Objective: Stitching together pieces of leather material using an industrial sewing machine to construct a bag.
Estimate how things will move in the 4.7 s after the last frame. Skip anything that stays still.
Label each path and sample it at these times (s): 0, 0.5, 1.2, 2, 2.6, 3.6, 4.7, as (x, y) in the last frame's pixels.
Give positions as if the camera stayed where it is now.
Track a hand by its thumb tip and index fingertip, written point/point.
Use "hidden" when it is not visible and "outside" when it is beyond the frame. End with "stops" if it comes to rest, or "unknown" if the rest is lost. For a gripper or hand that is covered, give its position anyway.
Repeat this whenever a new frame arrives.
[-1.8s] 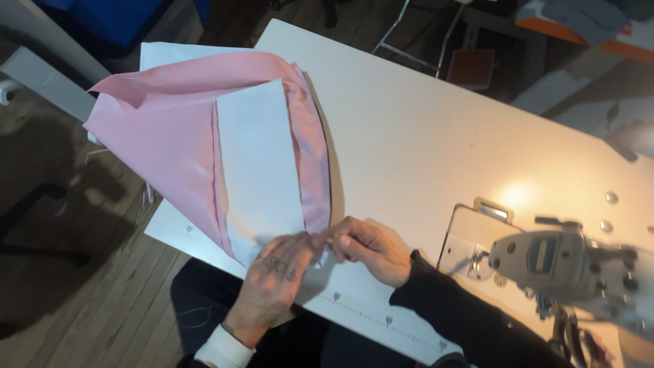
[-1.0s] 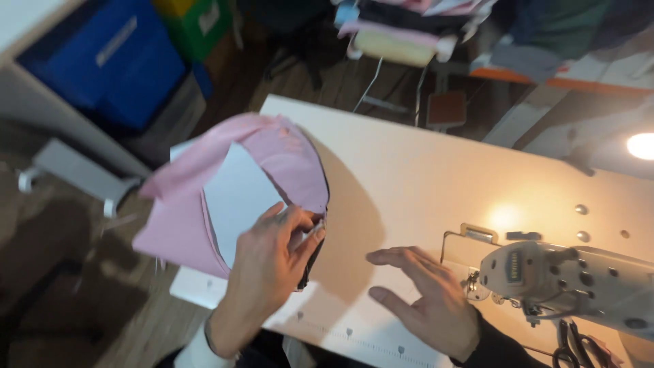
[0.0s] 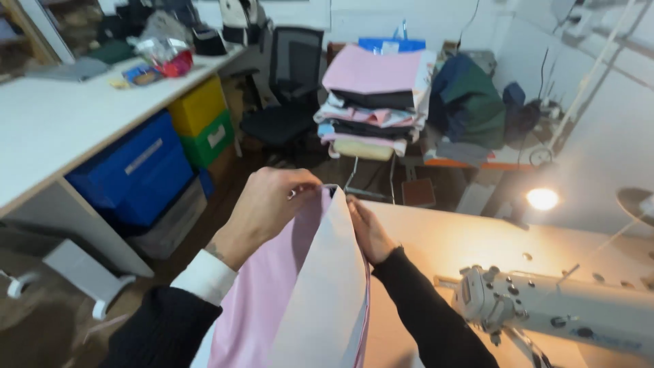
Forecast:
pink and white leather bag: (296, 286) (265, 272) (216, 285) (232, 323) (267, 328) (293, 323) (287, 319)
left hand: (314, 195)/(320, 184) (236, 168)/(223, 168) (177, 260)/(169, 261) (208, 294)/(204, 268) (200, 304)/(194, 291) (172, 297)/(175, 290) (207, 281)/(209, 258)
right hand: (351, 207)/(339, 208) (323, 244)/(323, 216) (201, 255)/(189, 237) (233, 296)/(222, 286) (290, 311)/(292, 286) (372, 269)/(370, 263) (381, 264)/(393, 254)

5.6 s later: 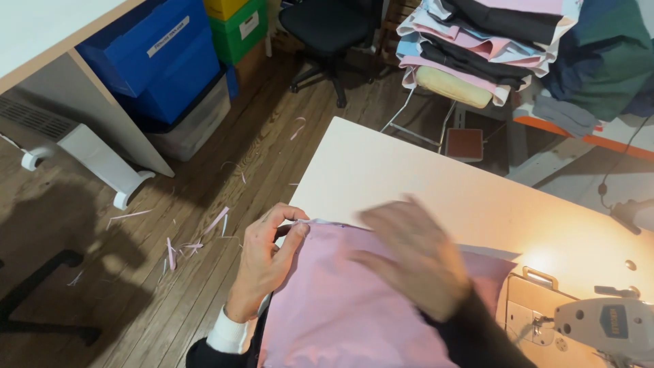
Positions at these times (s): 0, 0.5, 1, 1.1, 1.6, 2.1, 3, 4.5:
pink and white leather bag: (358, 307) (339, 313) (349, 301) (347, 303) (328, 310) (323, 243) (398, 267) (417, 277)
left hand: (305, 224)/(304, 221) (304, 231)/(305, 227) (300, 221)/(301, 221) (303, 219)/(303, 220) (279, 205)/(287, 206) (473, 293)/(470, 286) (498, 354)/(497, 342) (537, 336)/(515, 320)
right hand: (351, 260)/(364, 217) (312, 238)/(317, 232) (324, 234)/(337, 226) (325, 234)/(340, 228) (305, 219)/(329, 218) (467, 324)/(456, 311) outside (502, 367)/(522, 357)

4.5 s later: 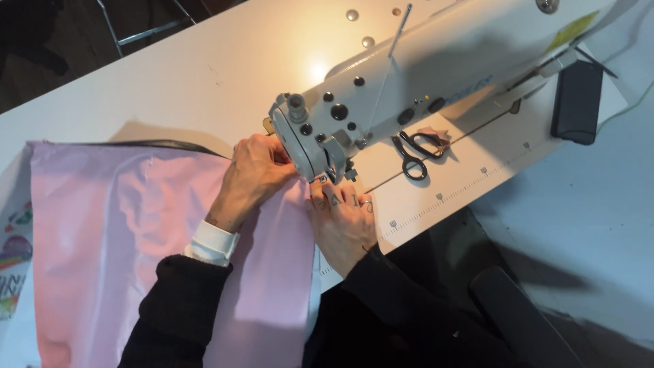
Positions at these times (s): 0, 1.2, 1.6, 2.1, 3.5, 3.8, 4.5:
pink and white leather bag: (153, 245) (159, 295) (163, 315) (174, 317) (186, 304) (196, 306) (212, 292)
left hand: (307, 162)/(291, 164) (309, 202)/(306, 187) (307, 208)/(304, 195) (314, 203)/(307, 189) (318, 199)/(311, 182) (318, 195)/(311, 180) (327, 294)/(327, 261)
right hand: (312, 211)/(317, 187) (319, 215)/(312, 197) (391, 210)/(387, 194) (412, 186)/(408, 169) (500, 122)/(533, 95) (507, 121)/(536, 97) (358, 281)/(357, 280)

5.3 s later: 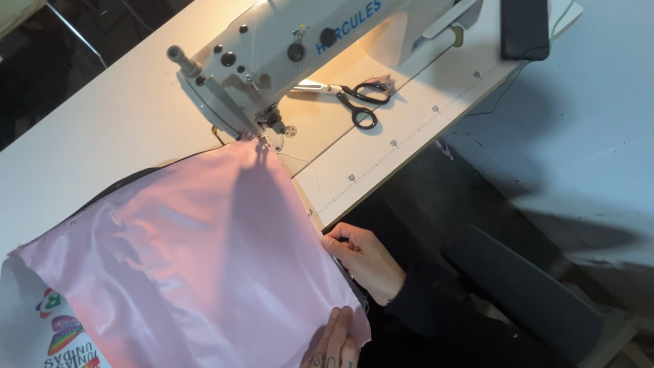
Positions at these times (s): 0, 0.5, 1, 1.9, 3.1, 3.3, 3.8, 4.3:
pink and white leather bag: (189, 266) (192, 260) (195, 282) (190, 286) (188, 270) (190, 269) (195, 257) (182, 255)
left hand: (351, 328)/(345, 339) (286, 219)/(287, 181) (264, 184)/(258, 158) (247, 175)/(250, 155) (241, 132)/(239, 123) (233, 125)/(234, 125) (240, 131)/(236, 127) (267, 187)/(260, 153)
right hand: (324, 239)/(322, 252) (328, 240)/(329, 251) (337, 233)/(347, 248) (342, 241)/(347, 264) (330, 235)/(349, 256) (331, 235)/(348, 256) (333, 236)/(349, 257) (331, 243)/(341, 261)

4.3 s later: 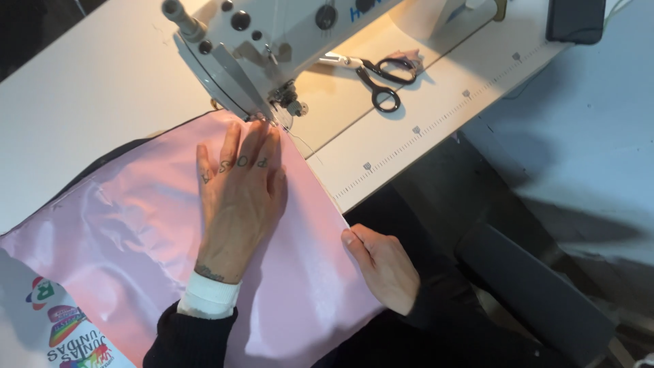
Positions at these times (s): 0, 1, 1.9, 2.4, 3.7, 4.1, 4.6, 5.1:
pink and white leather bag: (184, 245) (184, 250) (207, 242) (206, 241) (180, 247) (185, 246) (192, 240) (182, 226)
left hand: (278, 173)/(271, 133) (344, 273)/(332, 238) (382, 328)/(375, 310) (382, 314)/(375, 294) (238, 101)/(235, 100) (229, 98)/(226, 99) (224, 96)/(215, 96) (223, 69)/(213, 76)
right hand: (345, 235)/(354, 253) (359, 251)/(365, 267) (375, 251)/(360, 267) (370, 263)/(364, 281) (364, 264)/(356, 291) (361, 259)/(355, 292) (362, 245)/(362, 286) (353, 238)/(356, 281)

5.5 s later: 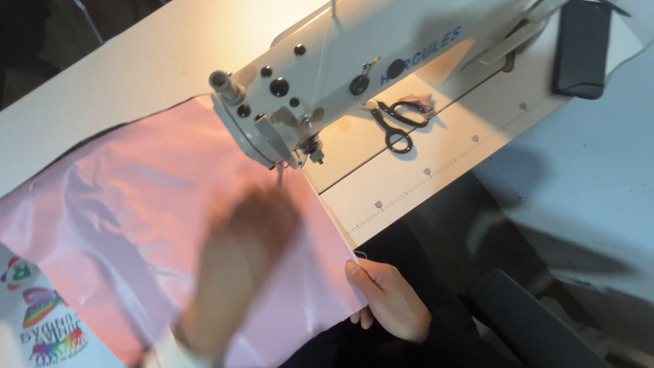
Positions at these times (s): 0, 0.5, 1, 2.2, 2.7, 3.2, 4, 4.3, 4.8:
pink and white leather bag: (169, 230) (181, 237) (180, 242) (168, 255) (174, 250) (162, 246) (150, 205) (141, 193) (133, 175)
left hand: (270, 217)/(267, 189) (344, 304)/(344, 279) (351, 309)/(351, 281) (354, 302)/(345, 275) (236, 77)/(204, 70) (231, 88)/(216, 88) (224, 61)/(203, 40) (216, 48)/(194, 35) (213, 28)/(194, 21)
right hand: (351, 265)/(348, 295) (369, 253)/(362, 275) (366, 260)/(351, 275) (326, 218)/(308, 219) (328, 212)/(314, 207) (332, 201)/(316, 197) (322, 186)/(296, 181) stops

